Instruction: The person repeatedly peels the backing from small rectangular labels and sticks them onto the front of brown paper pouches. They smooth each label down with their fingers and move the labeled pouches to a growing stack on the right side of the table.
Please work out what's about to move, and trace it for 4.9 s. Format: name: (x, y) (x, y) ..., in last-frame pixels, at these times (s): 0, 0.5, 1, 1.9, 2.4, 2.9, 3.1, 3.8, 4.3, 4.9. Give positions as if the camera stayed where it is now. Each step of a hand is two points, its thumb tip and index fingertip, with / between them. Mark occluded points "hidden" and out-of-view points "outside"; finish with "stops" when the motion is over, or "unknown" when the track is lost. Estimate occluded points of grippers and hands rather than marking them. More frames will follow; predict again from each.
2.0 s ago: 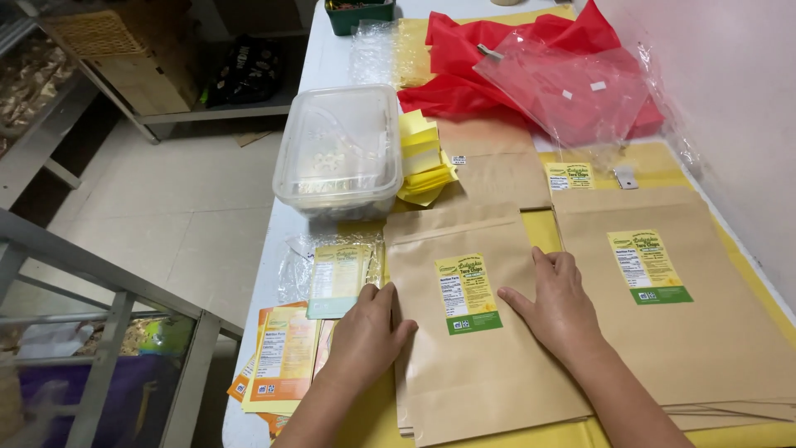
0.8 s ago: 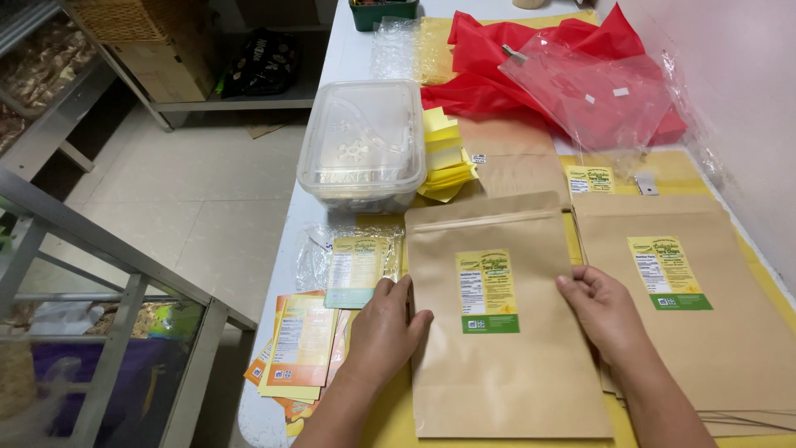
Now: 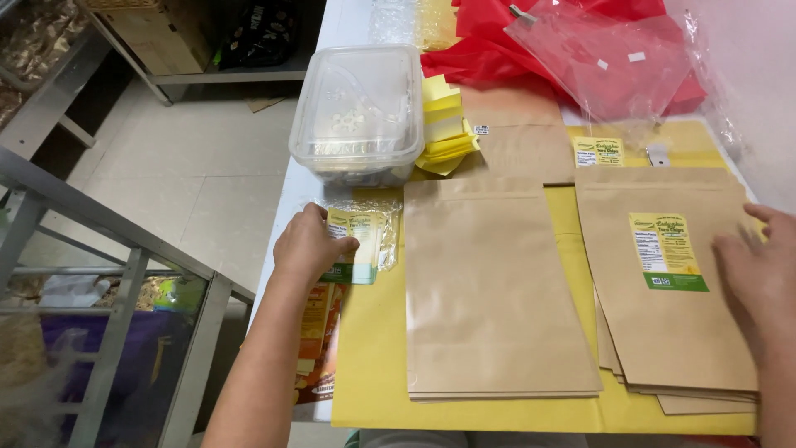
yellow and green label: (353, 245) (465, 240) (500, 266) (502, 273) (501, 271) (502, 271) (504, 274) (503, 276) (500, 274) (467, 221)
left hand: (355, 240)/(322, 221) (434, 214)/(434, 216) (466, 241)/(470, 239) (468, 252)/(470, 253) (466, 250)/(466, 253) (466, 249)/(467, 251) (467, 251)/(469, 253) (466, 254)/(467, 258) (462, 250)/(464, 255) (465, 243)/(471, 246)
right hand: (726, 236)/(747, 207) (491, 226)/(503, 186) (472, 241)/(478, 231) (471, 254)/(477, 243) (476, 255)/(477, 245) (478, 254)/(478, 245) (478, 256)/(479, 246) (477, 261)/(478, 250) (472, 257)/(481, 235) (477, 240)/(482, 225)

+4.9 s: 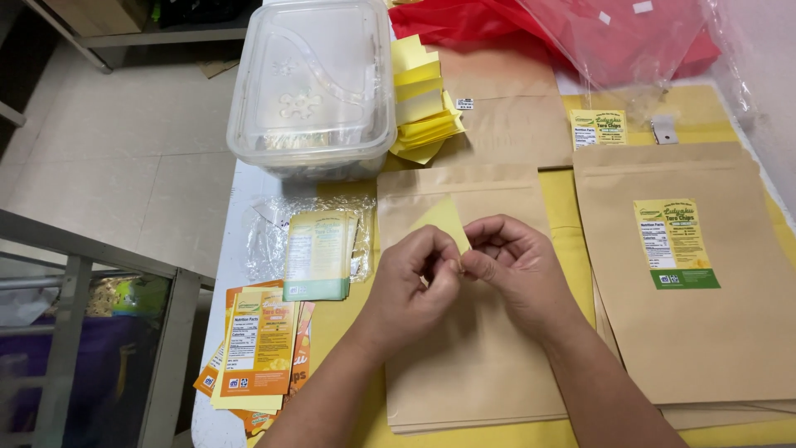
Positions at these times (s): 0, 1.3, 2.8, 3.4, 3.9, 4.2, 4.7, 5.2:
yellow and green label: (450, 234) (472, 222) (467, 262) (467, 263) (467, 261) (467, 261) (461, 245) (454, 271)
yellow label backing paper: (442, 221) (455, 198) hidden hidden hidden hidden (473, 261) (513, 398)
left hand: (449, 262)/(456, 267) (437, 239)/(445, 219) (439, 256)/(428, 245) (440, 253)/(441, 243) (425, 260)/(430, 233) (413, 310)/(422, 307) (435, 279)/(438, 279) (451, 384)/(462, 388)
right hand: (463, 254)/(468, 231) (466, 248)/(472, 202) (483, 245)/(497, 230) (483, 250)/(482, 243) (489, 250)/(483, 232) (472, 223)/(455, 214) (444, 212)/(431, 222) (433, 270)/(431, 242)

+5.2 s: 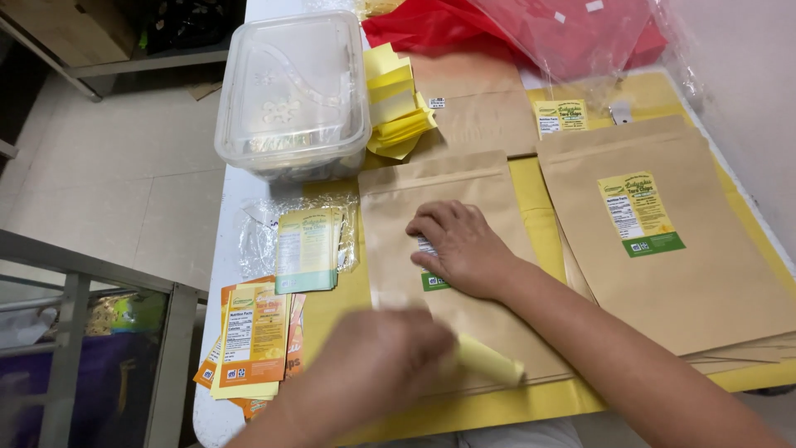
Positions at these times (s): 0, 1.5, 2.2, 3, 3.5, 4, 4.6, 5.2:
brown paper pouch: (454, 271) (459, 282) (657, 241) stops
yellow and green label: (434, 259) (445, 254) (652, 221) stops
yellow and green label: (306, 251) (306, 251) (302, 252) (459, 255) (465, 264) stops
yellow label backing paper: (485, 360) (392, 70) stops
left hand: (430, 353)/(441, 356) (361, 283)/(364, 272) (290, 249)/(270, 234) (423, 219)/(428, 220) (425, 240)/(432, 240) (427, 245)/(434, 245) (430, 243)/(432, 246) (425, 240)/(428, 244)
right hand: (413, 258)/(411, 232) (517, 250)/(537, 195) (711, 212)/(723, 170) (433, 227)/(446, 216) (434, 245)/(440, 235) (433, 250)/(440, 239) (434, 244)/(439, 237) (436, 241)/(437, 235)

